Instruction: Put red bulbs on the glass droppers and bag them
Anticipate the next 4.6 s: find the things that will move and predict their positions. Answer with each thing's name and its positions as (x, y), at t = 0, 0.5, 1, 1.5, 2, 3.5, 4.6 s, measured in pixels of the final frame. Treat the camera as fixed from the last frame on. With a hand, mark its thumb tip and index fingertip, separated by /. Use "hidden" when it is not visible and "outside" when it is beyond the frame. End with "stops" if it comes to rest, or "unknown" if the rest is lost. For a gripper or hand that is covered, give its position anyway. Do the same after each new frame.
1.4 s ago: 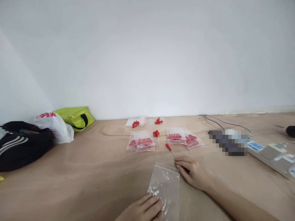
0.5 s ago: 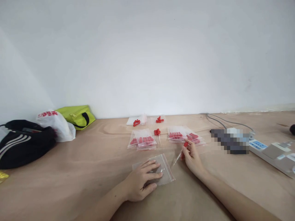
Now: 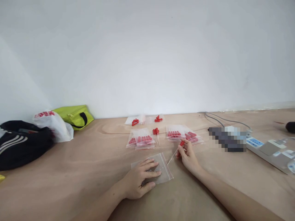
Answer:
clear zip bag: (153, 170) (153, 168) (156, 169) (161, 168) (161, 169) (161, 164) (161, 167)
glass dropper with red bulb: (177, 150) (168, 161) (167, 166) (163, 167) (164, 167) hidden hidden
glass dropper with red bulb: (158, 134) (158, 134) (158, 134) (158, 134) (158, 135) (168, 159) (163, 164)
left hand: (153, 185)/(163, 175) (152, 186)/(163, 172) (154, 185)/(161, 164) (151, 179)/(157, 165) (151, 174)/(157, 169) (150, 176)/(155, 159) (151, 177)/(158, 167)
right hand: (179, 145)/(180, 141) (169, 160)/(171, 159) (170, 170)/(173, 167) (170, 166)/(173, 163) (162, 140)/(160, 138) (171, 161)/(175, 157) unknown

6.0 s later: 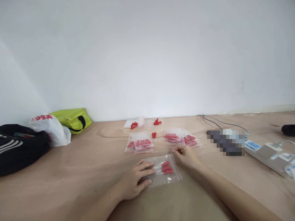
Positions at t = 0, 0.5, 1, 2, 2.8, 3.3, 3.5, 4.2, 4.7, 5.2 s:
glass dropper with red bulb: (155, 139) (169, 144) (187, 150) (163, 167) hidden hidden hidden hidden hidden hidden
glass dropper with red bulb: (153, 139) (153, 139) (153, 139) (153, 139) (153, 139) (162, 133) (184, 141) (180, 152) (175, 157) (164, 163)

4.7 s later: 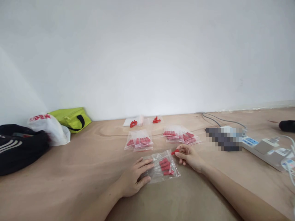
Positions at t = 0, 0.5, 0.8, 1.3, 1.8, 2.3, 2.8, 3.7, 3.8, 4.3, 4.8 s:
clear zip bag: (160, 167) (160, 166) (160, 167) (161, 170) (166, 172) (158, 148) (154, 145) stops
glass dropper with red bulb: (172, 153) (162, 160) hidden hidden hidden hidden hidden hidden hidden hidden hidden
zip bag of red-bulb droppers: (142, 138) (142, 138) (142, 138) (142, 138) (140, 137) (126, 143) stops
zip bag of red-bulb droppers: (130, 142) (130, 142) (130, 142) (130, 142) (131, 142) (116, 147) stops
zip bag of red-bulb droppers: (143, 145) (143, 145) (143, 145) (143, 145) (136, 148) (125, 152) (127, 151) stops
left hand: (149, 178)/(156, 166) (148, 178)/(157, 166) (148, 179)/(156, 167) (148, 181)/(159, 173) (157, 152)/(160, 146) (148, 157)/(149, 150) (148, 156)/(153, 154) stops
right hand: (174, 153)/(178, 152) (168, 157)/(169, 158) (166, 155)/(172, 155) (168, 157)/(166, 153) (173, 163)/(176, 162) (167, 150)/(168, 151) (165, 151)/(163, 151) (158, 152)/(159, 154) (155, 152)/(157, 155) (154, 153)/(155, 155) (153, 154)/(154, 155)

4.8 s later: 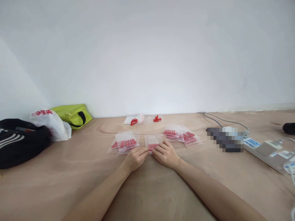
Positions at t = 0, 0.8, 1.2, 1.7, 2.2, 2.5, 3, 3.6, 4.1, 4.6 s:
clear zip bag: (153, 144) (155, 143) (153, 143) (151, 142) (147, 140) stops
zip bag of red-bulb droppers: (126, 141) (126, 141) (126, 141) (126, 140) (137, 141) (157, 146) stops
left hand: (148, 153)/(151, 153) (148, 153)/(152, 154) (146, 150)/(148, 154) (131, 148)/(134, 142) (139, 143)/(144, 138) (158, 156)/(162, 149) (150, 156)/(154, 156) (149, 156)/(152, 157) (150, 156)/(153, 158) (149, 157)/(152, 160)
right hand: (153, 152)/(154, 153) (154, 153)/(156, 155) (163, 147)/(164, 149) (158, 147)/(158, 150) (160, 149)/(157, 138) (166, 153)/(161, 150) (168, 156)/(165, 157) (167, 156)/(167, 157) (154, 156)/(155, 158) (166, 155)/(167, 156)

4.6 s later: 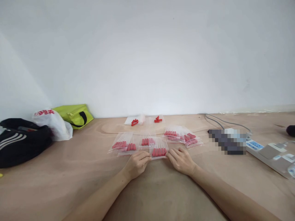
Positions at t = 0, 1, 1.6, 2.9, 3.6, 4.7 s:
zip bag of red-bulb droppers: (159, 149) (159, 134) (155, 138) stops
zip bag of red-bulb droppers: (120, 143) (120, 143) (121, 136) (158, 145) (158, 145) (157, 139)
left hand: (150, 158)/(153, 161) (117, 157)/(123, 142) (122, 132)/(120, 136) (150, 153)/(153, 154) (152, 154)/(155, 154) (142, 147)/(143, 141)
right hand: (167, 156)/(168, 157) (164, 138)/(161, 140) (171, 155)/(164, 153) (170, 150)/(169, 155) (159, 154)/(157, 154) (167, 144)/(165, 145)

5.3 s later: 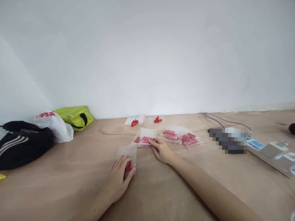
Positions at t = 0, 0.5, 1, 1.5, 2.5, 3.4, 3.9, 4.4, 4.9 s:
clear zip bag: (140, 139) (134, 138) (123, 140) (113, 145) stops
zip bag of red-bulb droppers: (147, 138) (140, 139) (131, 139) (120, 143) stops
zip bag of red-bulb droppers: (148, 138) (142, 138) (134, 137) (126, 143) stops
zip bag of red-bulb droppers: (127, 161) (160, 163) (162, 157) (157, 150) (157, 148) (155, 147) (153, 148) (151, 148) (152, 146)
left hand: (132, 168)/(132, 160) (168, 179)/(167, 165) (144, 143)/(145, 140) (153, 161)/(154, 160) (150, 158)/(153, 158) (147, 155)/(149, 156) (155, 157)/(157, 158) (153, 158)/(155, 159) (147, 153)/(147, 155)
right hand: (154, 148)/(148, 141) (167, 145)/(161, 142) (163, 153)/(160, 154) (162, 154)/(160, 150) (168, 154)/(166, 156) (167, 155)/(166, 156) (160, 157)/(161, 159) (162, 158)/(158, 159) (166, 154)/(163, 155)

